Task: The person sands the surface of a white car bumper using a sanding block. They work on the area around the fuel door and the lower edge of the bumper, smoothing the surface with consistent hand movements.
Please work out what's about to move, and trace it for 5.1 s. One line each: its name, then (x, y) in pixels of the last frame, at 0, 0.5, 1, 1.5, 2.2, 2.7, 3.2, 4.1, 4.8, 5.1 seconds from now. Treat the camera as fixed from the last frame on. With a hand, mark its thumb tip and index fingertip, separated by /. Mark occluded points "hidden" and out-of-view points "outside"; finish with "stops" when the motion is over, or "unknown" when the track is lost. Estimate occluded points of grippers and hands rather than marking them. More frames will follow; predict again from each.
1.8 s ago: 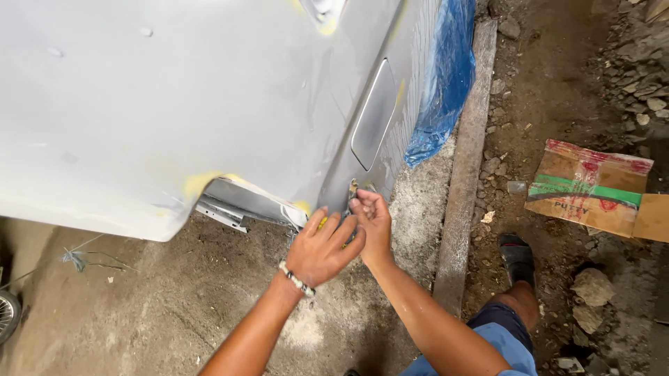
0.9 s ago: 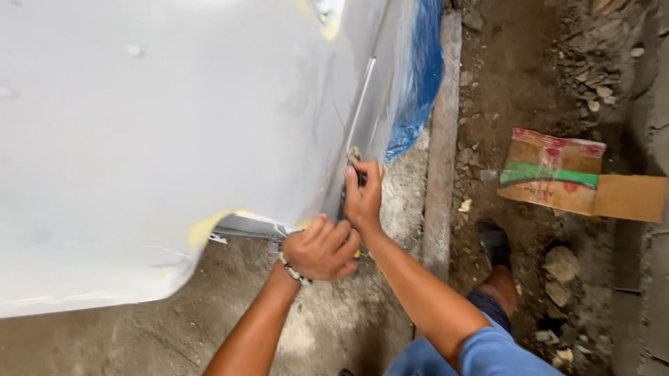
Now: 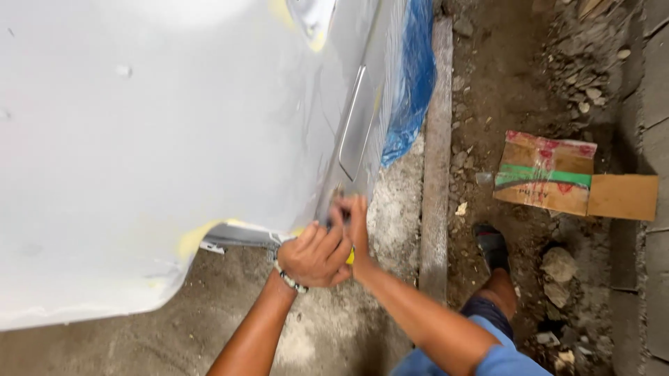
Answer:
black sanding block with sandpaper: (340, 207) (346, 176) (350, 154) (348, 230) (388, 249) (392, 273) (381, 282) (341, 327) stops
yellow and grey sponge: (349, 257) (349, 264) (347, 264) (351, 275) hidden hidden hidden (365, 341) (317, 323) (290, 314)
left hand: (351, 261)/(345, 233) (344, 266)/(343, 243) (347, 274)/(343, 248) (347, 248)/(347, 236) (361, 150)/(342, 130) (344, 272)/(346, 252) (347, 241)/(346, 214) (376, 332)/(375, 334) (255, 306)/(265, 263) (292, 316)/(257, 276)
right hand: (336, 205)/(341, 203) (334, 182)/(340, 181) (339, 166)/(346, 167) (348, 227)/(348, 226) (391, 236)/(389, 238) (395, 261)/(392, 263) (381, 269)/(378, 272) (351, 318)/(347, 330) (342, 310)/(340, 313) (343, 312)/(341, 314)

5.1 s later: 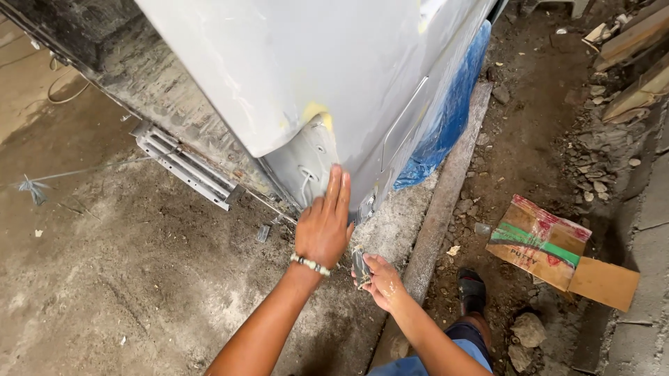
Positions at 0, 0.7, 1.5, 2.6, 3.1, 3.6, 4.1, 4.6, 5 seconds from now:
black sanding block with sandpaper: (361, 268) (365, 265) (340, 127) (323, 132) (316, 114) (322, 108) (320, 111) (311, 109) (307, 112)
yellow and grey sponge: (352, 218) (361, 222) (331, 213) (289, 168) (291, 159) (301, 154) (296, 146) (297, 150) (300, 150)
left hand: (347, 227)/(344, 176) (364, 229)/(348, 175) (346, 209)/(332, 175) (296, 146)/(293, 139) (298, 135)/(292, 130) (297, 124)/(297, 122) (295, 117)/(295, 114) (289, 115)/(292, 115) (291, 124)/(295, 123)
right hand: (367, 258)/(362, 260) (371, 249)/(367, 256) (338, 139)/(351, 130) (310, 140)/(335, 127) (302, 119)/(317, 97) (309, 102)/(319, 108) (307, 108)/(318, 113) (298, 104)/(308, 107) (294, 108)/(306, 105)

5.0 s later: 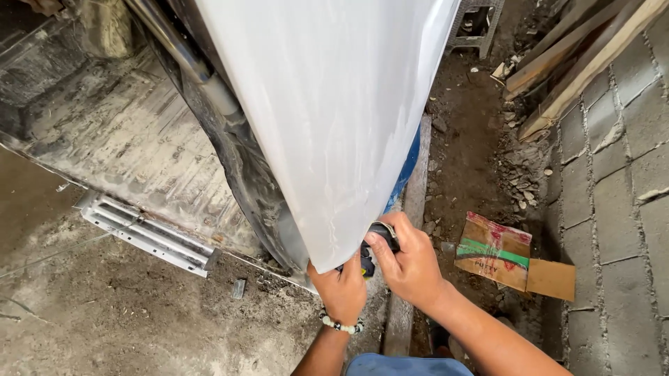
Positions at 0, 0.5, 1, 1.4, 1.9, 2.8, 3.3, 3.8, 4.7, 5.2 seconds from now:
black sanding block with sandpaper: (382, 237) (382, 238) (386, 231) (387, 235) (377, 237) (380, 238) (382, 238) (382, 245) (380, 263) (370, 272)
yellow and grey sponge: (366, 265) (366, 269) (365, 264) (364, 267) (359, 273) (364, 272) (365, 273) (358, 278) (366, 300) (361, 313)
left hand: (354, 241)/(352, 237) (360, 241)/(347, 230) (358, 249)/(349, 240) (353, 247)/(347, 242) (356, 244)/(343, 234) (358, 243)/(344, 235) (360, 244)/(349, 236) (357, 246)/(346, 239) (382, 291)/(366, 262) (382, 316)/(353, 260)
right hand: (369, 235)/(376, 229) (371, 239)/(385, 225) (377, 233)/(389, 224) (371, 238)/(383, 226) (488, 300)/(478, 271) outside/(571, 360) (415, 263)/(430, 231) (377, 243)/(382, 240) (387, 287)/(391, 267) (379, 295)/(377, 271)

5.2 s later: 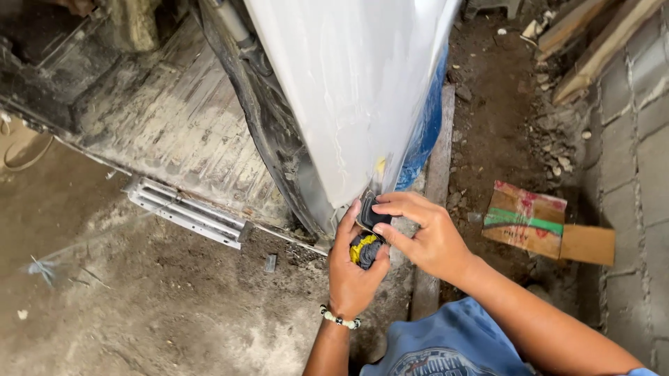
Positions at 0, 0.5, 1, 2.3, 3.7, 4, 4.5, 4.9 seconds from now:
black sanding block with sandpaper: (373, 211) (408, 198) (404, 187) (390, 168) (394, 180) (392, 182) (388, 185) (401, 180)
yellow and grey sponge: (366, 250) (401, 239) (382, 221) (384, 217) hidden hidden hidden (403, 53)
left hand: (386, 252)/(357, 202) (420, 247)/(391, 190) (392, 238)/(397, 174) (393, 201)/(399, 189) (419, 136)/(424, 128) (427, 130)/(428, 121) (432, 123)/(425, 122) (419, 140)/(428, 117)
right hand: (381, 230)/(379, 208) (402, 218)/(410, 198) (392, 211)/(406, 182) (381, 178)/(393, 168) (384, 183)/(390, 177) (381, 173)/(394, 164) (376, 181)/(384, 175) (393, 157)/(400, 153)

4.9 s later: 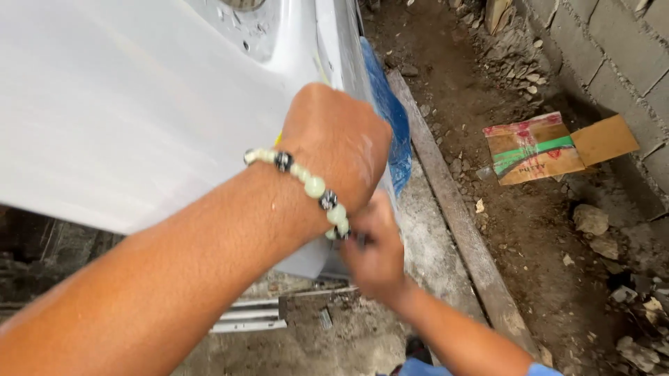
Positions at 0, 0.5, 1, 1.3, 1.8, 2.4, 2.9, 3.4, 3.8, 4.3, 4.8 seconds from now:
black sanding block with sandpaper: (361, 239) (356, 237) (371, 236) (373, 237) (375, 238) (378, 239) (386, 250) (372, 234) (377, 230) (375, 230) (380, 233)
yellow and grey sponge: (279, 139) (272, 157) (283, 152) (305, 191) (335, 244) (362, 293) (346, 252) (345, 248) (348, 251) (348, 261) (350, 260)
left hand: (347, 204)/(342, 175) (343, 168)/(343, 167) (348, 187)/(346, 176) (351, 209)/(340, 197) (359, 229)/(350, 217) (365, 292)/(360, 253) (359, 242)/(347, 237) (356, 239)/(346, 233) (360, 245)/(346, 238) (354, 257)/(346, 241) (357, 259)/(351, 238)
right hand: (340, 222)/(343, 215) (341, 238)/(344, 234) (345, 246)/(348, 242) (343, 245)/(346, 236) (356, 254)/(361, 249) (367, 249)/(371, 237) (377, 254)/(381, 246) (371, 250)/(375, 239) (373, 238)/(375, 232) (366, 230)/(370, 224) (372, 226)/(376, 223)

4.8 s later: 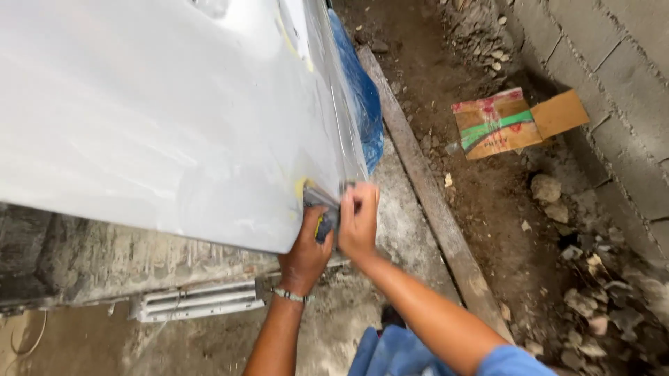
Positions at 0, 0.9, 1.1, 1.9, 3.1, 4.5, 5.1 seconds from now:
black sanding block with sandpaper: (350, 197) (343, 208) (341, 210) (344, 202) (349, 197) (366, 213) (365, 206)
yellow and grey sponge: (323, 227) (315, 234) (312, 238) (316, 235) (324, 243) hidden (336, 231)
left hand: (330, 225)/(322, 204) (324, 231)/(319, 213) (321, 235)/(317, 219) (322, 235)/(321, 218) (330, 240)/(327, 222) (339, 246)/(362, 212) (342, 244)/(338, 217)
right hand: (342, 191)/(346, 188) (343, 195)/(346, 195) (342, 204)/(345, 203) (344, 192)/(345, 194) (347, 188)/(347, 191) (368, 205)/(365, 205) (358, 208)/(360, 207)

